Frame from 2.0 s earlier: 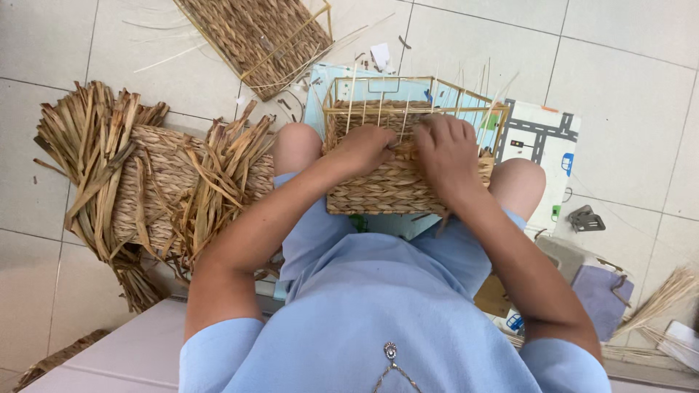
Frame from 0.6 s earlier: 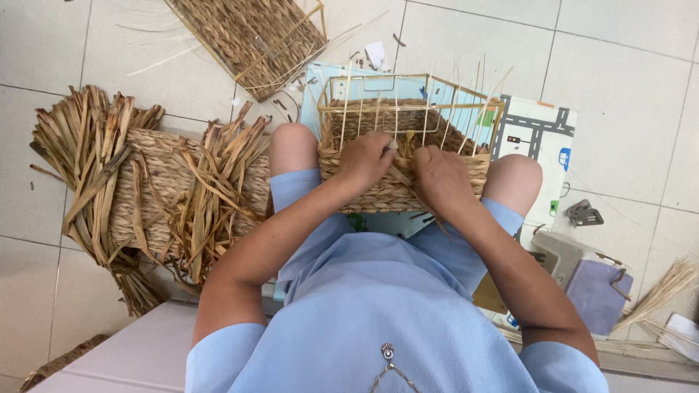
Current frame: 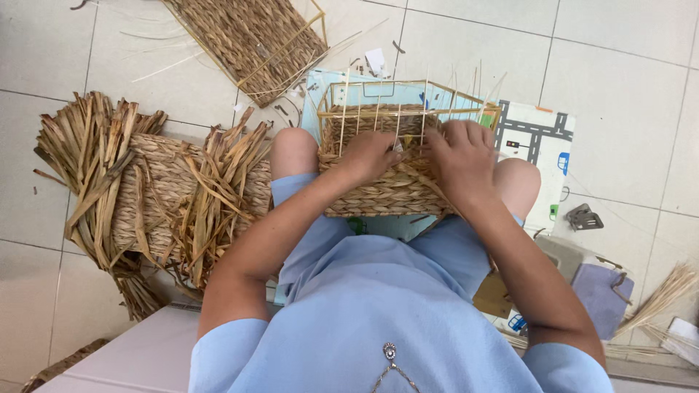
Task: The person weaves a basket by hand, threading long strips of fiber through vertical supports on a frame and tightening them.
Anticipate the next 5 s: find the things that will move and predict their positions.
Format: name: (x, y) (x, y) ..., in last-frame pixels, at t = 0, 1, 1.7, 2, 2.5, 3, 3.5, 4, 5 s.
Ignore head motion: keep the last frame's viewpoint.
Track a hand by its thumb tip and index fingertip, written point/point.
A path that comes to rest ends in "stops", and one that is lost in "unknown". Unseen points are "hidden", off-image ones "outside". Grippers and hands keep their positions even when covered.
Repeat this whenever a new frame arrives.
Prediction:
partly woven basket with gold wire frame: (404, 153) (404, 149) (398, 147) (399, 147) (395, 157) (395, 157) (395, 157) (395, 157) (389, 153)
tan dried fiber strip: (426, 183) (432, 221) (424, 215) (429, 219) (417, 226) stops
short thin fiber strip: (415, 153) hidden (404, 135) (427, 147) (484, 156) (454, 154) (446, 154) (428, 161) (428, 156)
long dried fiber strip with dark tip: hidden hidden hidden hidden hidden hidden (197, 206) (98, 155) (612, 222)
left hand: (400, 160)/(394, 153) (391, 153)/(387, 147) (391, 148)/(392, 144) (396, 152)/(390, 149) (239, 146)/(233, 146) (208, 221)/(211, 225) (218, 212)/(214, 220) (126, 171)/(138, 177) (381, 163)/(382, 159)
right hand: (427, 156)/(427, 144) (401, 157)/(403, 150) (410, 151)/(410, 149) (444, 153)/(449, 153) (575, 156)/(568, 157) (513, 148)/(514, 141) (484, 158)/(482, 157) (450, 154)/(446, 154) (550, 144)/(541, 133)

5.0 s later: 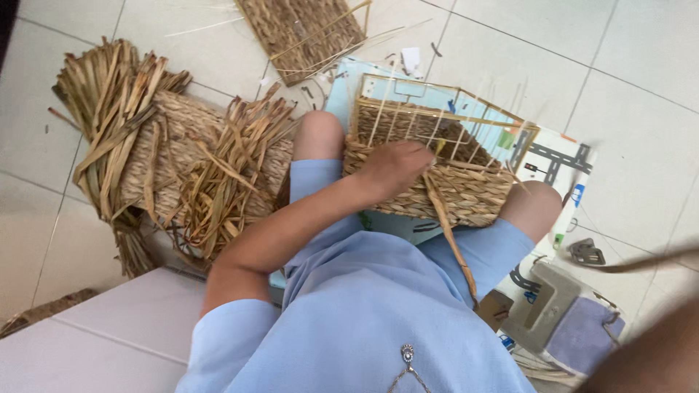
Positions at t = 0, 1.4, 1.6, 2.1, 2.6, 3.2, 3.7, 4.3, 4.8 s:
partly woven basket with gold wire frame: (435, 155) (427, 154) (428, 152) (424, 150) (422, 152) (425, 153) (421, 152) stops
tan dried fiber strip: (450, 235) (450, 235) (450, 235) (450, 235) (489, 257) (449, 202) (479, 178) (459, 182) (443, 199)
long dried fiber strip with dark tip: (644, 263) (434, 149) (447, 169) (455, 176) (444, 162) (444, 165) (461, 223) (523, 250) (470, 214)
left hand: (420, 164)/(422, 161) (414, 154)/(416, 150) (418, 157)/(417, 152) (429, 153)/(430, 152) (432, 173)/(434, 162) (432, 161)/(430, 157) (431, 165)/(434, 164) (442, 167)/(443, 161) (444, 168)/(440, 165)
right hand: (594, 176)/(586, 164) (446, 160)/(444, 157) (459, 166)/(461, 164) (471, 179)/(476, 167) (448, 168)/(454, 160) (434, 179)/(439, 173) (488, 175)/(496, 162) (458, 192)/(466, 189) (451, 174)/(448, 162)

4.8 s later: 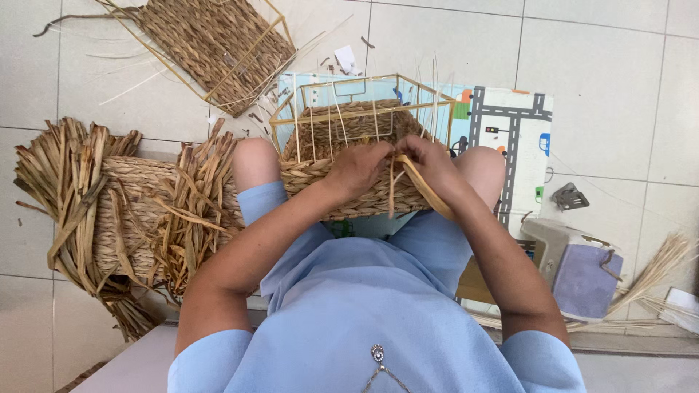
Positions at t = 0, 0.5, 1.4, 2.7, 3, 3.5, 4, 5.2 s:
partly woven basket with gold wire frame: (363, 150) (360, 147) (360, 146) (356, 150) (356, 149) (349, 146) (345, 152) (339, 146)
tan dried fiber strip: (392, 189) (437, 202) (433, 201) (403, 172) (420, 170) (424, 126) (406, 166) (423, 163)
long dried fiber strip with dark tip: (430, 193) (471, 149) (465, 174) (486, 205) (433, 168) (445, 179) (450, 143) (434, 189)
left hand: (393, 156)/(390, 154) (392, 152)/(388, 150) (399, 154)/(396, 155) (394, 149)/(395, 143) (388, 157)/(392, 155) (396, 147)/(395, 141) (389, 152)/(385, 150) (400, 145)/(396, 135)
right hand: (401, 160)/(396, 149) (539, 162)/(551, 125) (496, 124)/(485, 138) (416, 190)/(425, 180) (436, 183)/(441, 178) (440, 130)/(443, 122) (417, 151)/(412, 140) (433, 157)/(438, 147)

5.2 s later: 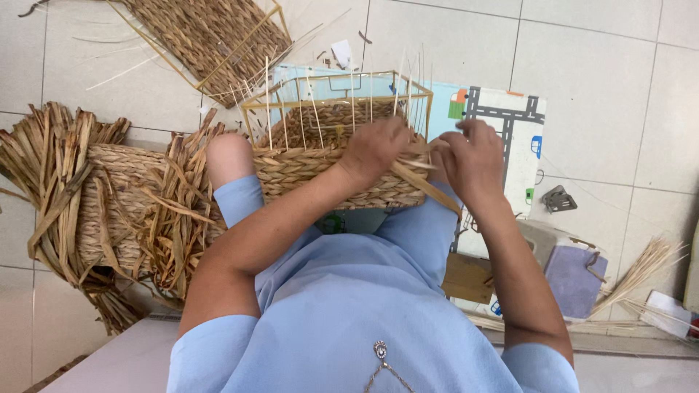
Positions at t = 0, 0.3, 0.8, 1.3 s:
long dried fiber strip with dark tip: (430, 190) (473, 158) (469, 136) (451, 149)
left hand: (398, 145)/(394, 135) (397, 149)/(400, 140) (407, 150)/(403, 148) (410, 143)/(405, 139)
right hand: (430, 157)/(435, 148) (421, 171)/(424, 160) (415, 151)/(414, 141) (431, 163)/(424, 154)

